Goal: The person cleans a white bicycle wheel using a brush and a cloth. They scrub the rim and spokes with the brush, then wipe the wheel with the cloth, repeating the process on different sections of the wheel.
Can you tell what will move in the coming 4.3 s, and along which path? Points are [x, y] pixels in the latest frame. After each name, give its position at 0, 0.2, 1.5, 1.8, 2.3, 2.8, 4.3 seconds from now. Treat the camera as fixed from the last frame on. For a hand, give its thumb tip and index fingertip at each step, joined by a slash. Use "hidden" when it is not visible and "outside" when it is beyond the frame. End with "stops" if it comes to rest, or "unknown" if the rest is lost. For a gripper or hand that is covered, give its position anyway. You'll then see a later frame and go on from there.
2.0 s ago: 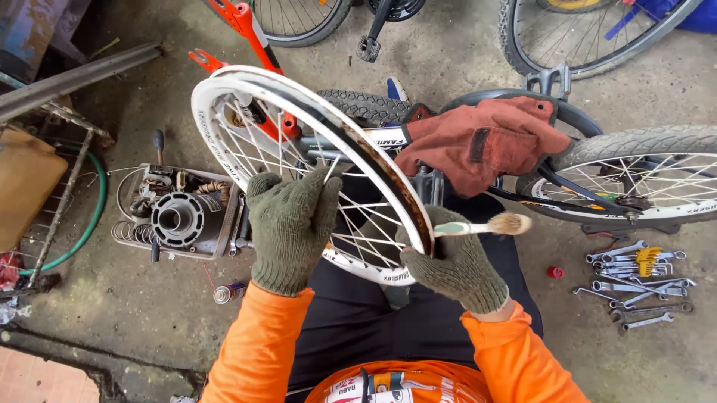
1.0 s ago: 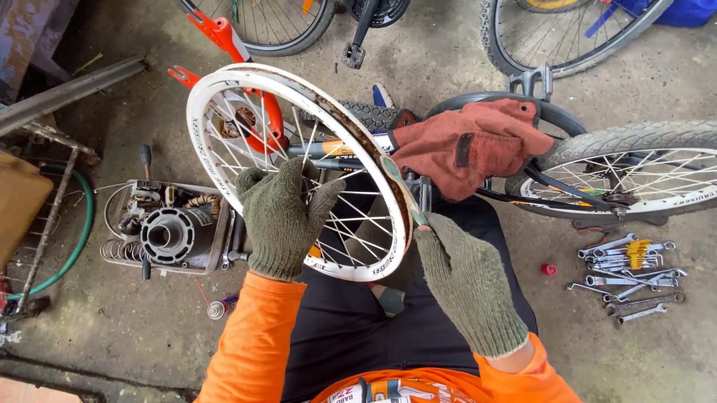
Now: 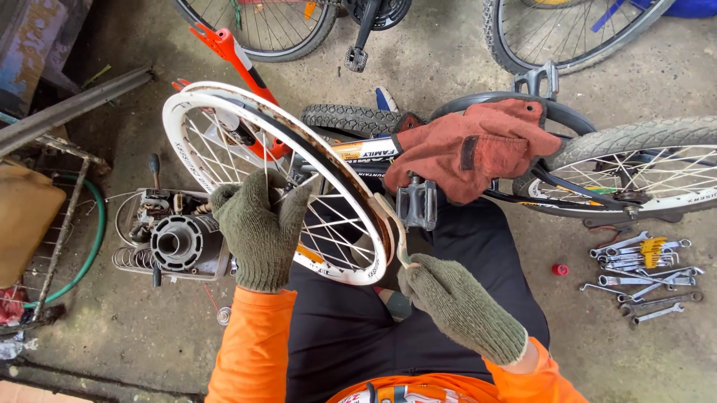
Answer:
white bicycle wheel without tire: [279, 184] [277, 186] [267, 184] [265, 188] [265, 188] [263, 184] [249, 172]
old green and white toothbrush: [400, 233] [389, 226] [380, 261] [383, 272] [388, 269] [394, 255] [386, 248]
left hand: [312, 182]/[287, 190] [316, 188]/[288, 194] [284, 189]/[266, 194] [283, 187]/[266, 196] [284, 188]/[268, 199] [285, 183]/[266, 194] [276, 159]/[256, 174]
right hand: [411, 271]/[411, 296] [399, 264]/[400, 290] [395, 285]/[394, 315] [401, 290]/[397, 320] [395, 283]/[389, 298] [396, 270]/[394, 273] [387, 263]/[383, 277]

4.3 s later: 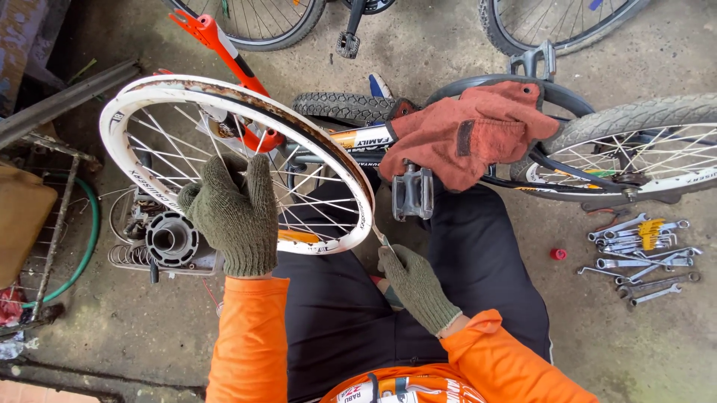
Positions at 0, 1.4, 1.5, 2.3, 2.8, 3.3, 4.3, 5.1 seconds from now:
old green and white toothbrush: [382, 238] [374, 234] [372, 237] [379, 217] [380, 213] [376, 220] [366, 228] [368, 212]
left hand: [264, 151]/[246, 167] [250, 154]/[235, 170] [245, 152]/[232, 168] [254, 151]/[237, 164] [258, 149]/[240, 161] [257, 151]/[238, 161] [225, 152]/[216, 167] [227, 150]/[218, 164]
right hand: [383, 253]/[380, 267] [374, 248]/[375, 253] [375, 252]/[374, 257] [374, 231]/[376, 237] [377, 227]/[380, 236] [383, 229]/[377, 225] [363, 243]/[367, 245] [364, 223]/[364, 235]

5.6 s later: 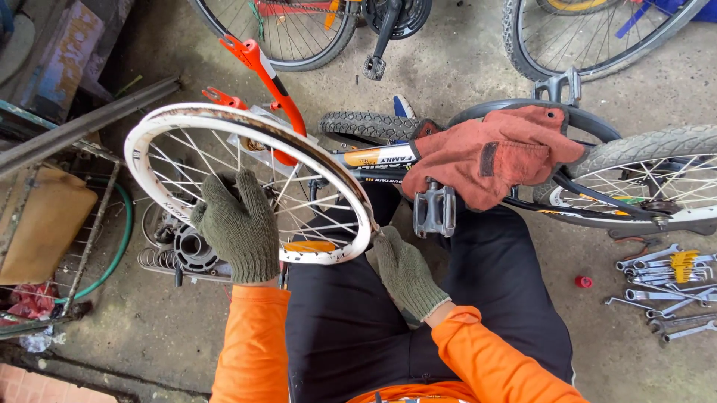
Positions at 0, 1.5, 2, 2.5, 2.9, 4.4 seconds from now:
white bicycle wheel without tire: [249, 184] [263, 182] [273, 191] [276, 191] [273, 193] [268, 195]
old green and white toothbrush: [378, 229] [416, 250] [279, 209] [265, 198] [270, 205] [416, 239]
left hand: [245, 170]/[229, 183] [257, 188]/[255, 168] [300, 218]/[303, 204] [299, 221]/[302, 213] [292, 219]/[296, 209] [291, 210]/[286, 203]
right hand: [378, 242]/[377, 244] [408, 281]/[415, 250] [311, 217]/[323, 196] [303, 218]/[312, 189] [301, 229]/[307, 206] [402, 276]/[396, 257]

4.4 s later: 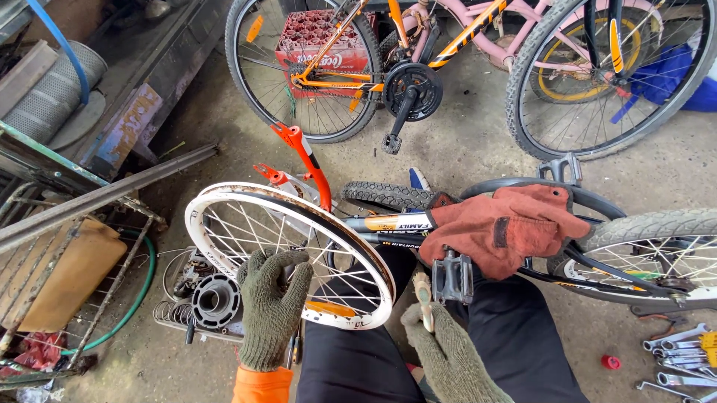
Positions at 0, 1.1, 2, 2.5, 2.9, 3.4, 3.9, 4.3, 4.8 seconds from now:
white bicycle wheel without tire: [290, 255] [284, 252] [282, 250] [282, 251] [289, 251] [290, 255] [333, 271] [436, 285] [432, 284]
old green and white toothbrush: [425, 302] [412, 310] [394, 310] [395, 305] [396, 307] [405, 310] [463, 305] [569, 316] [568, 322]
left hand: [309, 270]/[305, 264] [301, 260]/[297, 256] [305, 262]/[300, 259] [304, 264]/[300, 257] [308, 264]/[303, 257] [322, 267]/[312, 257] [364, 273]/[346, 269] [457, 285]/[447, 275] [376, 285]/[354, 263]
right hand: [411, 339]/[405, 320] [408, 344]/[403, 339] [396, 333]/[387, 335] [391, 321]/[392, 312] [396, 329]/[396, 309] [410, 341]/[407, 312] [450, 350]/[462, 318] [526, 339]/[534, 343] [521, 344]/[530, 347]

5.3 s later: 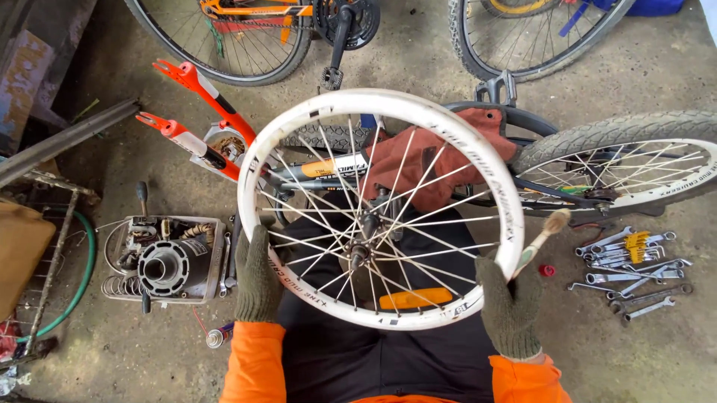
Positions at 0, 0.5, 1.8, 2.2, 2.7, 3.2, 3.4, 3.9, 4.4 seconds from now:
white bicycle wheel without tire: [379, 212] [412, 220] [402, 224] stops
old green and white toothbrush: [534, 246] [546, 235] [450, 221] [419, 251] [408, 257] stops
left hand: [262, 234]/[274, 227] [307, 226]/[312, 211] [296, 225]/[305, 211] [299, 228]/[305, 213] [312, 236]/[312, 219] [304, 230]/[312, 218] [301, 229]/[311, 216] [295, 226]/[306, 220] [300, 227]/[302, 209]
right hand: [486, 268]/[489, 263] [507, 257]/[501, 256] [458, 273]/[464, 241] [430, 299]/[434, 261] [415, 309]/[425, 268] [419, 303]/[425, 263] [424, 302]/[427, 261] [430, 310]/[435, 266] [432, 306]/[431, 259]

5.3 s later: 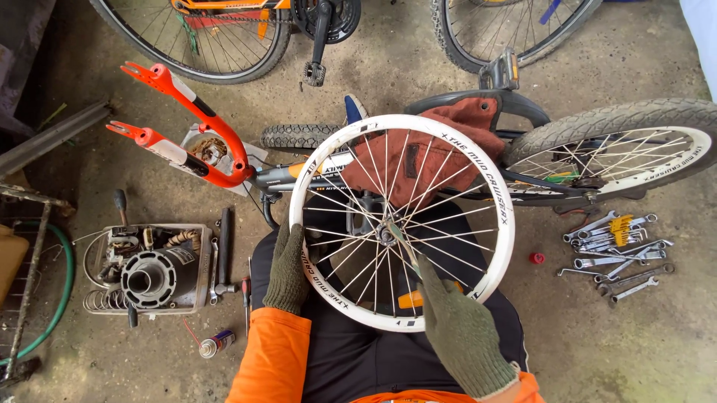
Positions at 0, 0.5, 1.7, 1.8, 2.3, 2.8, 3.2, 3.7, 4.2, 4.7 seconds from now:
right hand: [422, 297]/[427, 254] [418, 295]/[423, 252] [431, 311]/[434, 267] [428, 305]/[436, 266] [424, 298]/[430, 262] [424, 296]/[430, 256] [425, 307]/[433, 269] [422, 307]/[431, 276] [421, 304]/[430, 270] [424, 309]/[427, 271]

